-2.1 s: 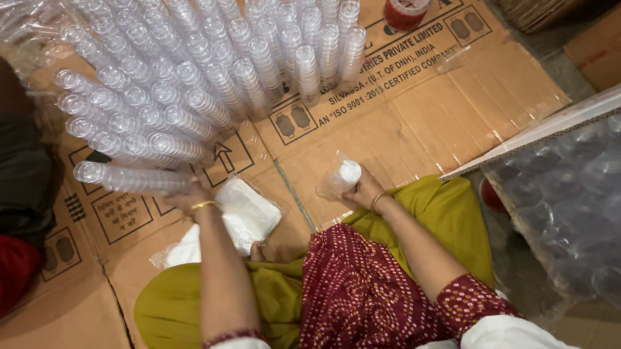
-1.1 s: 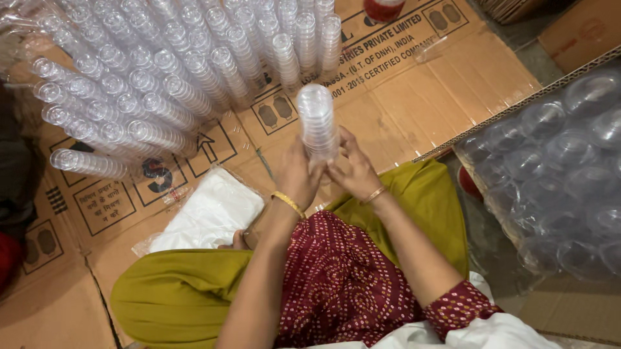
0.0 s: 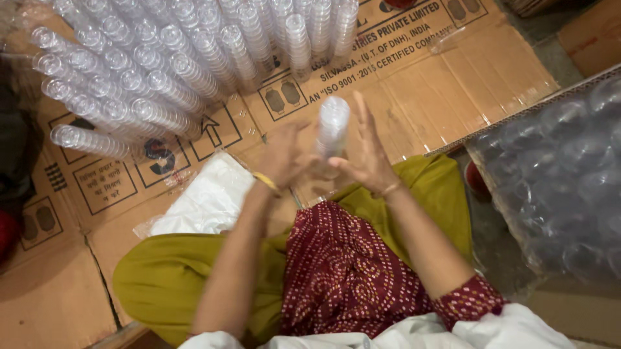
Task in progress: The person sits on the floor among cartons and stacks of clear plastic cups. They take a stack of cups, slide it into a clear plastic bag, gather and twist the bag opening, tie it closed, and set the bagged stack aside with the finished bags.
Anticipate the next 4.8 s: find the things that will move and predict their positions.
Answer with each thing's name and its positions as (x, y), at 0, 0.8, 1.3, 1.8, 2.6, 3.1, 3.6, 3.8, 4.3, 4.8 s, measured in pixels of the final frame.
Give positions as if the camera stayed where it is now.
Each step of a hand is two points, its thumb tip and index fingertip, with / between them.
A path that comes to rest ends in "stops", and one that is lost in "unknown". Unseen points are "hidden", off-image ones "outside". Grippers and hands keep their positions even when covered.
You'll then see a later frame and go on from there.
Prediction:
stack of clear plastic cups: (331, 131) (319, 157) (320, 156) (320, 156) (320, 156) (320, 156) (320, 156) (320, 156) (314, 139) (366, 151)
bunch of clear plastic bags: hidden hidden hidden hidden (313, 218) (332, 217) (335, 211) (339, 212) (317, 182) (326, 223)
left hand: (315, 153)/(303, 127) (238, 162)/(241, 160) (230, 175)/(220, 177) (230, 173)/(226, 181) (276, 182)/(300, 165) (322, 187)/(316, 178) (326, 176)/(322, 173) (328, 175)/(316, 181) (284, 133)/(294, 129) (316, 163)/(320, 169)
right hand: (335, 159)/(364, 99) (310, 172)/(321, 144) (336, 168)/(345, 136) (339, 168)/(342, 147) (327, 218)/(330, 216) (344, 195)/(342, 188) (351, 183)/(345, 176) (353, 180)/(345, 172) (330, 114)/(324, 120) (325, 179)/(334, 169)

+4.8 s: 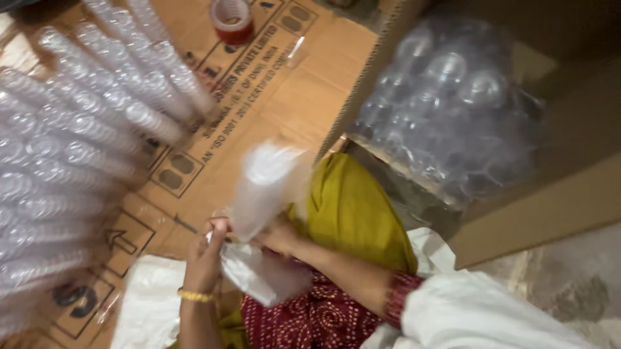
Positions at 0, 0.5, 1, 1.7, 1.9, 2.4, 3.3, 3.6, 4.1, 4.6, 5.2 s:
stack of clear plastic cups: (264, 189) (533, 116) hidden hidden hidden hidden hidden hidden hidden hidden hidden
stack of clear plastic cups: hidden hidden hidden (166, 220) (219, 202) (205, 202) (205, 202) (205, 202) (205, 202) (231, 209) (221, 231)
stack of clear plastic cups: hidden hidden hidden (156, 124) (156, 124) (156, 124) (156, 124) (156, 124) (156, 124) (156, 124) (164, 142)
bunch of clear plastic bags: (262, 274) (274, 276) (194, 259) (216, 271) (238, 257) (242, 263) (225, 253) (229, 255) (221, 263) (252, 258) (190, 237)
left hand: (222, 226)/(232, 228) (248, 221)/(257, 223) (155, 236)/(131, 242) (199, 221)/(185, 229) (234, 209)/(207, 200) (227, 229)/(227, 227) (199, 219)/(202, 212) (200, 224)/(201, 212) (184, 225)/(196, 223) (227, 217)/(225, 207) (159, 199)/(168, 200)
right hand: (249, 228)/(255, 213) (496, 143)/(547, 123) (483, 133)/(507, 124) (286, 198)/(277, 180) (276, 206)/(267, 188) (244, 227)/(241, 225) (213, 213)/(212, 209) (219, 221)/(220, 219) (204, 193)/(198, 199) (247, 204)/(242, 195) (170, 164)/(170, 142)

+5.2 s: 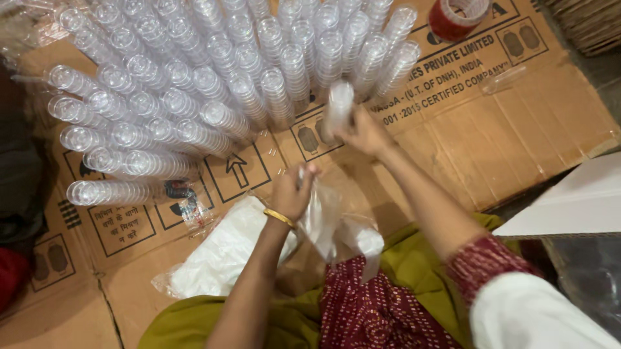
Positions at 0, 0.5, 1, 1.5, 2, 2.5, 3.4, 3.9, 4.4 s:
stack of clear plastic cups: (339, 109) (352, 167) (352, 167) (352, 167) (352, 167) (347, 177) (410, 231) stops
bunch of clear plastic bags: (318, 218) (334, 217) (347, 231) (336, 237) (349, 237) (329, 235) (314, 194) (342, 210) (343, 210)
left hand: (313, 167)/(315, 169) (327, 152)/(342, 168) (345, 178)/(331, 189) (348, 195)/(356, 176) (351, 189)/(343, 171) (328, 180)/(331, 164) (301, 131)/(316, 141) (344, 154)/(351, 149) (347, 158)/(335, 150)
right hand: (333, 134)/(341, 110) (375, 174)/(372, 153) (375, 178)/(371, 171) (365, 181)/(369, 177) (378, 177)/(374, 171) (361, 171)/(364, 172) (348, 177)/(343, 154) (361, 164)/(357, 160) (367, 160)/(365, 155)

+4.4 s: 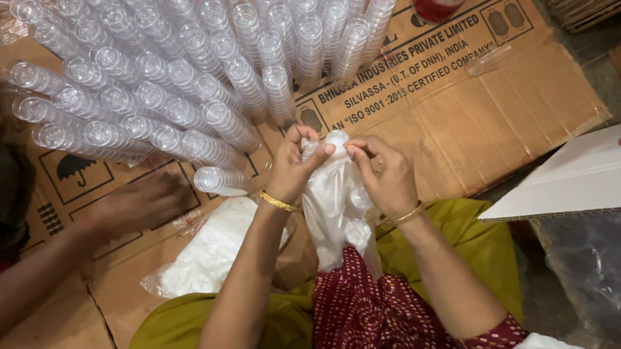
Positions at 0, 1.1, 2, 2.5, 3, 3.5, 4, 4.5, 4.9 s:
stack of clear plastic cups: (337, 142) (368, 194) (369, 201) stops
stack of clear plastic cups: (349, 50) (358, 94) (385, 131) (385, 131) (368, 154) (409, 190) stops
stack of clear plastic cups: hidden (375, 22) (375, 22) (375, 22) (375, 22) (381, 100) (404, 121) stops
bunch of clear plastic bags: (329, 202) (326, 243) (344, 199) (363, 196) (318, 209) (315, 216) (360, 176) stops
left hand: (331, 147)/(318, 140) (346, 184)/(354, 178) (352, 144)/(355, 139) (351, 141)/(359, 148) (340, 158)/(350, 149) (351, 155)/(344, 146) (374, 93)/(395, 112) (387, 116)/(393, 118) (396, 122)/(395, 125)
right hand: (351, 149)/(349, 143) (351, 119)/(361, 104) (362, 149)/(355, 144) (413, 116)/(403, 119) (388, 82)/(395, 71) (374, 127)/(380, 117) (414, 131)/(415, 114) (404, 136)/(400, 127) (419, 123)/(416, 120)

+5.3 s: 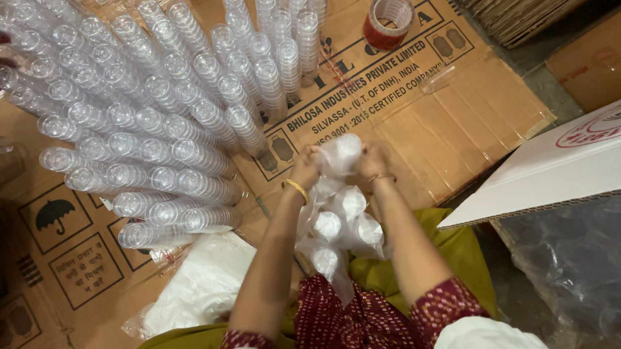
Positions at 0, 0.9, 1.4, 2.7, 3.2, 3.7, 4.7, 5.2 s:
stack of clear plastic cups: (342, 156) (357, 189) stops
stack of clear plastic cups: (308, 42) (317, 70) (328, 138) (328, 138) (323, 162) (342, 149) (349, 197) (349, 197)
stack of clear plastic cups: hidden (288, 68) (288, 68) (288, 68) (288, 68) (288, 68) (318, 111) (325, 100)
bunch of clear plastic bags: (315, 199) (292, 207) (311, 194) (324, 176) (326, 176) (329, 166) (304, 165) (322, 159)
left hand: (323, 147)/(327, 148) (322, 178)/(322, 169) (297, 126)/(317, 136) (320, 150)/(328, 151) (312, 148)/(311, 134) (315, 145)/(317, 134) (306, 133)/(307, 123) (314, 94)/(325, 91)
right hand: (355, 149)/(352, 148) (320, 96)/(322, 76) (366, 128)/(362, 102) (358, 135)/(350, 137) (342, 147)/(344, 151) (349, 143)/(347, 138) (323, 118)/(320, 104) (352, 112)/(349, 95)

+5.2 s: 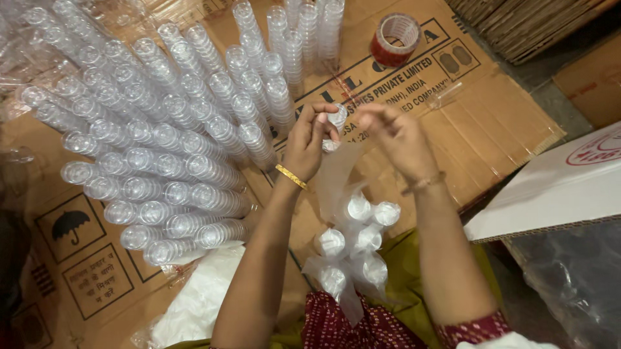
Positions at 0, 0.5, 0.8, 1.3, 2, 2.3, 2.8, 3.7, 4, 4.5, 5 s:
stack of clear plastic cups: (373, 269) (373, 269) (373, 269) (373, 269) (373, 269) (373, 269) (355, 270) hidden hidden hidden hidden
stack of clear plastic cups: (331, 242) (331, 242) (331, 242) (331, 242) (331, 242) (331, 242) (331, 246) (391, 282) stops
stack of clear plastic cups: (368, 239) (368, 239) (368, 239) (368, 239) (368, 239) (368, 239) (374, 242) (392, 258) stops
stack of clear plastic cups: (385, 214) (385, 214) (385, 214) (385, 214) (385, 214) (385, 214) (389, 224) (398, 223) stops
stack of clear plastic cups: (357, 207) (357, 207) (357, 207) (357, 207) (357, 207) (357, 207) (348, 210) (378, 234) stops
stack of clear plastic cups: (336, 118) (336, 118) (336, 118) (335, 140) (346, 195) (348, 199) (351, 198) (371, 203) stops
bunch of clear plastic bags: (335, 179) (338, 181) (339, 170) (334, 147) (342, 198) (346, 203) (352, 203) hidden hidden hidden hidden
left hand: (324, 113)/(335, 110) (341, 144)/(340, 135) (321, 144)/(334, 147) (320, 144)/(322, 138) (325, 195)/(329, 178) (294, 250)/(297, 235) (360, 293)/(354, 279) (455, 322)/(462, 303) outside outside outside
right hand: (360, 129)/(358, 113) (355, 144)/(351, 139) (363, 124)/(353, 136) (348, 139)/(346, 147) (328, 100)/(337, 66) (419, 152)/(426, 128) (343, 292)/(344, 268) outside outside/(537, 327) (469, 343)/(484, 306) outside

